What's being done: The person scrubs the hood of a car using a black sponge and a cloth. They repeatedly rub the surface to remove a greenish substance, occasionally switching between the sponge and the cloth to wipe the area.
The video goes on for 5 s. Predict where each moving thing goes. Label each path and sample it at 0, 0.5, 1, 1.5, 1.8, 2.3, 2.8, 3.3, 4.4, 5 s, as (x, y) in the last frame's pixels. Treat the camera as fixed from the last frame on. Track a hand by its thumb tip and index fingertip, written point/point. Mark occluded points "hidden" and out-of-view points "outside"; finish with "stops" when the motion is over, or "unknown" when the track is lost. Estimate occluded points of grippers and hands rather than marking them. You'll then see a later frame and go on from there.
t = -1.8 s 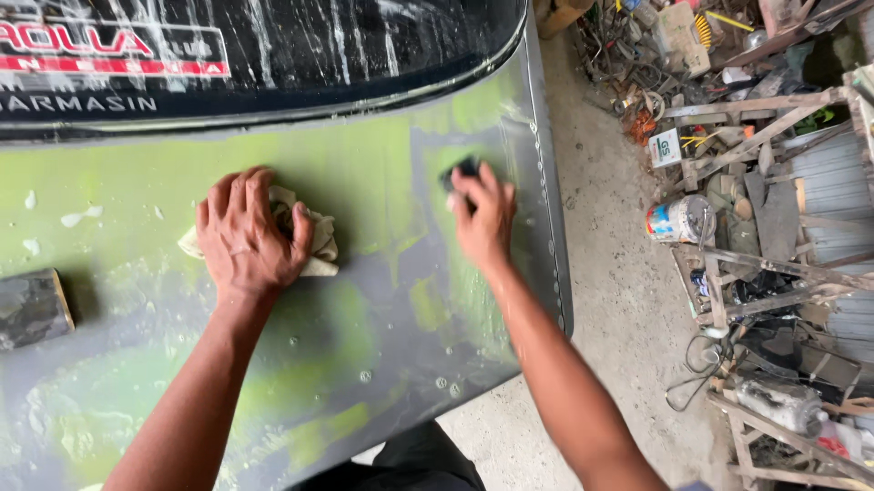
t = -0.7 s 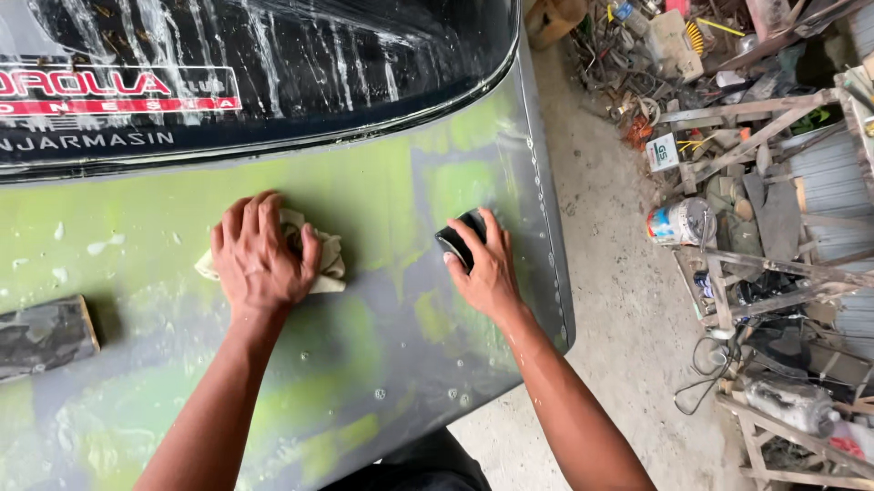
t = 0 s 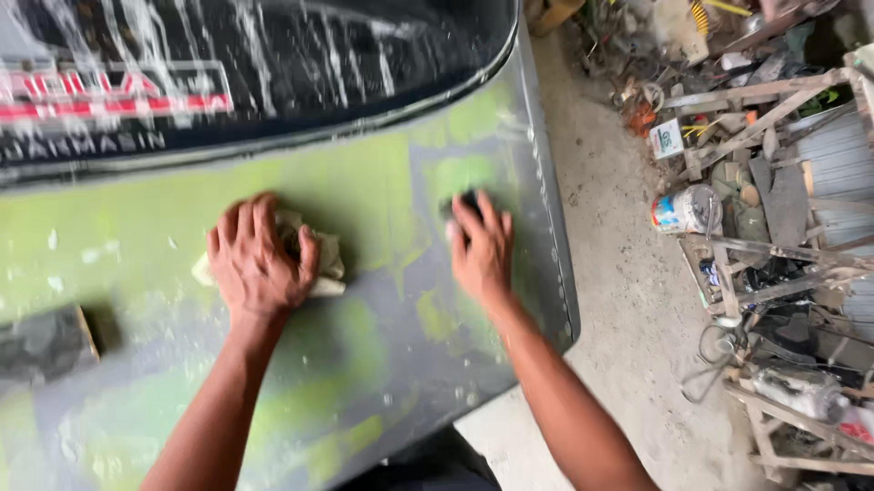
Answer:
black sanding sponge: (463, 209) (468, 200) (478, 172) (477, 192) (475, 203) (479, 165) (463, 196) (457, 181) (450, 233) (459, 178)
right hand: (455, 225)/(454, 199) (459, 217)/(460, 195) (465, 193)/(470, 169) (467, 204)/(472, 182) (465, 207)/(473, 185) (462, 186)/(469, 166) (451, 209)/(456, 185) (444, 200)/(449, 176) (441, 239)/(439, 218) (449, 198)/(453, 175)

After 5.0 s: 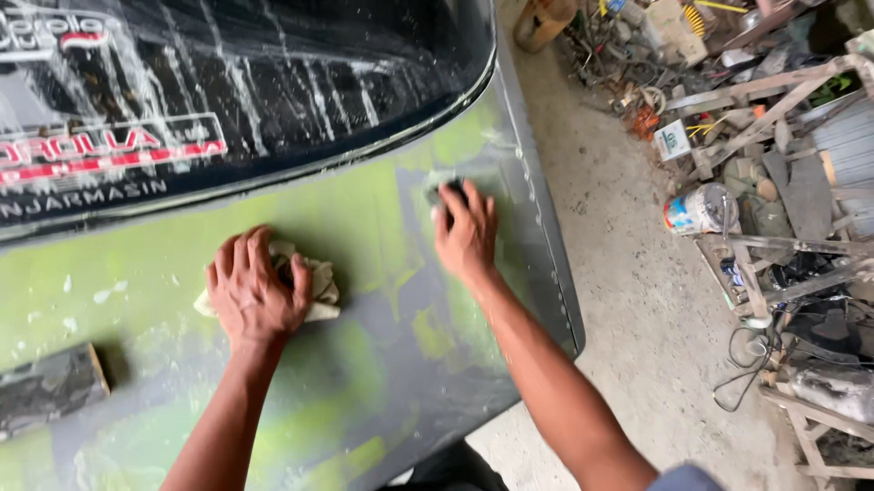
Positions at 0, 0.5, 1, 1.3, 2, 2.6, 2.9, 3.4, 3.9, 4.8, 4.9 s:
black sanding sponge: (448, 196) (461, 205) (473, 194) (479, 185) (467, 198) (457, 190) (447, 192) (444, 229) (428, 193) (430, 203) (447, 256)
right hand: (439, 216)/(442, 194) (450, 223)/(452, 201) (462, 210)/(465, 189) (469, 197)/(475, 176) (458, 212)/(461, 190) (449, 203)/(451, 183) (441, 211)/(443, 191) (435, 241)/(434, 217) (421, 216)/(422, 197) (428, 229)/(428, 210) (443, 273)/(441, 253)

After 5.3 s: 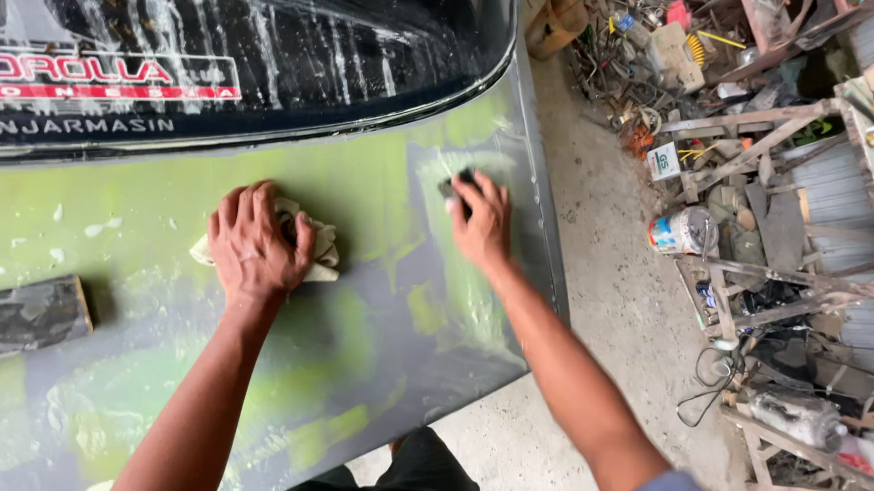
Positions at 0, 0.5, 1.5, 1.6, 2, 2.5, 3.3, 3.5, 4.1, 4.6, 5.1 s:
black sanding sponge: (457, 185) (454, 224) (453, 169) (437, 203) (457, 200) (486, 192) (459, 252) (488, 189) (488, 245) (532, 238) (569, 256)
left hand: (301, 222)/(272, 191) (300, 221)/(272, 188) (303, 221)/(274, 188) (301, 224)/(272, 191) (301, 223)/(274, 188) (301, 224)/(272, 189) (302, 222)/(275, 190) (304, 222)/(277, 191) (302, 223)/(273, 191) (328, 221)/(290, 184) (540, 231)/(522, 177)
right hand: (449, 212)/(449, 192) (448, 233)/(449, 213) (439, 185)/(447, 167) (432, 208)/(437, 190) (450, 215)/(454, 199) (472, 214)/(476, 198) (453, 253)/(456, 235) (474, 210)/(480, 196) (473, 271)/(476, 253) (520, 241)/(533, 224) (560, 261)/(585, 243)

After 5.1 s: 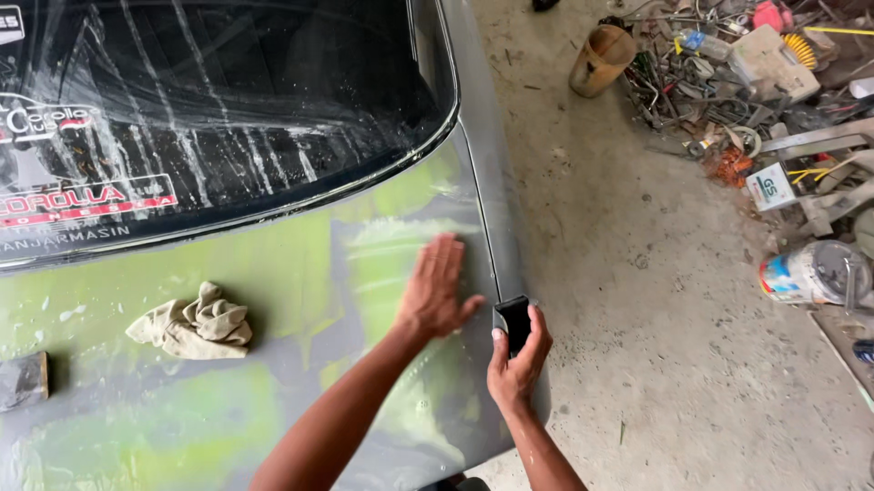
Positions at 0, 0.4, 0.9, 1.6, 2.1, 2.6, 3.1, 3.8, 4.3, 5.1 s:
black sanding sponge: (513, 323) (498, 319) (420, 346) (434, 340) (438, 329) (483, 349) (481, 349) (480, 347) (480, 351) (506, 356)
left hand: (482, 295)/(460, 239) (467, 286)/(474, 256) (372, 345)/(412, 308) (357, 359)/(379, 334) (389, 288)/(362, 250) (501, 291)/(506, 240) (426, 299)/(438, 245) (424, 255)/(394, 208) (434, 349)/(403, 289) (458, 392)/(468, 327)
right hand: (503, 330)/(533, 308) (486, 335)/(517, 309) (404, 325)/(404, 319) (481, 326)/(480, 340) (424, 347)/(444, 306) (462, 360)/(489, 330) (462, 359)/(489, 330) (461, 356)/(487, 328) (460, 357)/(487, 329) (484, 356)/(514, 337)

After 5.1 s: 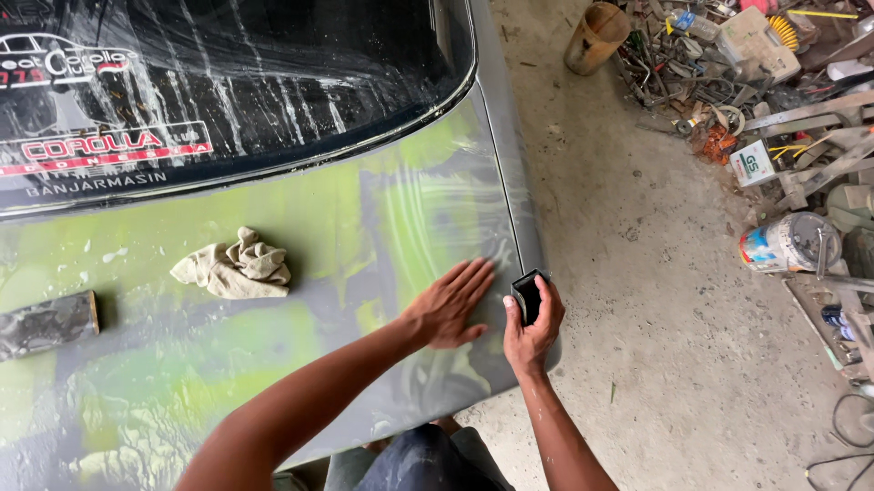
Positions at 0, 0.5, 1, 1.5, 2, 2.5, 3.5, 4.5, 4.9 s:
black sanding sponge: (529, 296) (520, 292) (469, 276) (457, 270) (440, 280) (429, 304) (429, 303) (419, 259) (407, 272)
crumpled beige cloth: (234, 266) (234, 266) (234, 266) (272, 253) (344, 239) (226, 190) (188, 260) (177, 269) (175, 266)
left hand: (484, 330)/(492, 271) (408, 377)/(415, 313) (452, 397)/(459, 334) (308, 267)/(281, 247) (351, 254)/(344, 233) (246, 197)/(210, 187) (208, 250)/(173, 245) (217, 273)/(169, 256) (215, 270)/(170, 257)
right hand: (508, 297)/(536, 278) (501, 296)/(528, 276) (452, 283)/(471, 265) (444, 286)/(455, 261) (431, 291)/(436, 263) (432, 315)/(422, 286) (433, 308)/(415, 295) (430, 273)/(409, 266) (418, 288)/(397, 280)

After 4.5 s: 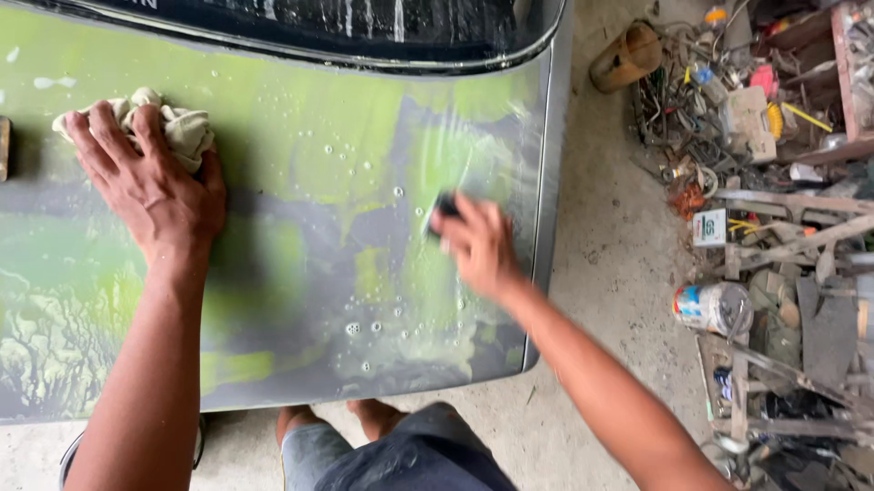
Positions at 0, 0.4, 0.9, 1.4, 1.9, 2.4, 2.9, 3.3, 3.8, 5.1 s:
black sanding sponge: (442, 215) (425, 225) (420, 210) (431, 177) (435, 186) (439, 267) (463, 309) (481, 263) (485, 237) (435, 224)
right hand: (448, 234)/(430, 220) (431, 246)/(412, 230) (425, 232)/(406, 218) (431, 209)/(416, 188) (439, 224)/(429, 195) (459, 278)/(455, 246) (469, 306)/(453, 294) (489, 269)/(483, 240) (488, 247)/(479, 224) (444, 239)/(430, 216)

